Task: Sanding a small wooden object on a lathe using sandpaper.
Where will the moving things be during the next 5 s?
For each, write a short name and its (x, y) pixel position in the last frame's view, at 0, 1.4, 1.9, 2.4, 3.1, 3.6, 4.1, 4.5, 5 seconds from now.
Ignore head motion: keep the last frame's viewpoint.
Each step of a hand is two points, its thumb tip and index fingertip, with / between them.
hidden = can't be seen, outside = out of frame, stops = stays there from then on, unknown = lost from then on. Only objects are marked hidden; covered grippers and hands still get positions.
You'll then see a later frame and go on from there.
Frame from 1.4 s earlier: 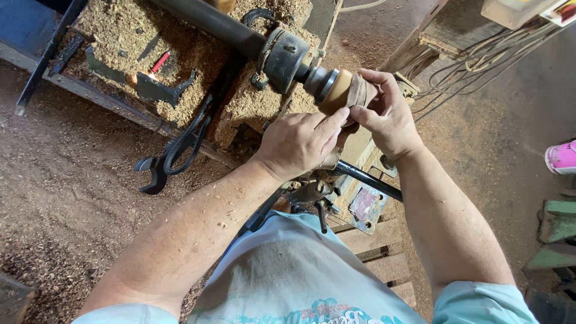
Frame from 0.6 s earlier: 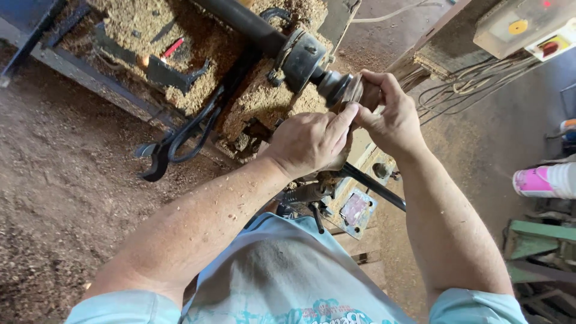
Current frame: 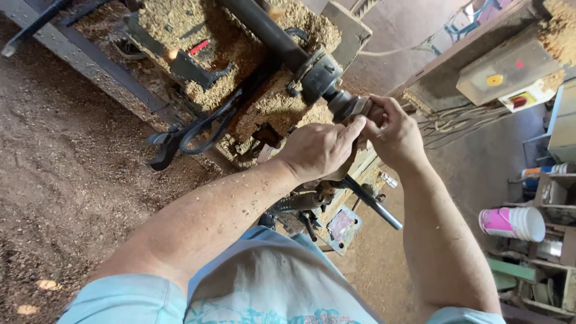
brown sandpaper strip: (357, 112) (360, 112) (370, 122) (377, 121) (376, 133) (374, 139) (378, 141) (392, 219) (374, 211)
left hand: (348, 141)/(366, 110) (343, 146)/(341, 140) (348, 166)/(364, 134) (362, 177)/(379, 134) (360, 157)/(382, 138) (360, 151)/(377, 142) (365, 151)/(379, 144) (380, 233)/(389, 223) (374, 236)/(376, 208)

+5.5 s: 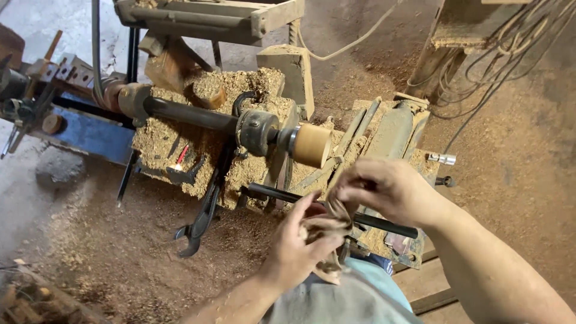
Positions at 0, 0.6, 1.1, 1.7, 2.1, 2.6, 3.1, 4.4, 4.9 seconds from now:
brown sandpaper strip: (331, 225) (310, 154) (314, 153) (305, 151) (302, 152) (314, 148) (375, 229) (363, 208) (363, 208)
left hand: (338, 232)/(329, 199) (295, 190)/(298, 186) (289, 188)/(296, 191) (277, 188)/(286, 189) (273, 181)/(281, 180) (284, 185)/(291, 183) (325, 262)/(336, 252) outside outside
right hand: (339, 196)/(341, 191) (306, 145)/(325, 136) (308, 146)/(323, 139) (295, 139)/(310, 137) (286, 140)/(299, 137) (307, 145)/(323, 142) (397, 201)/(394, 217) outside (358, 292)/(359, 290)

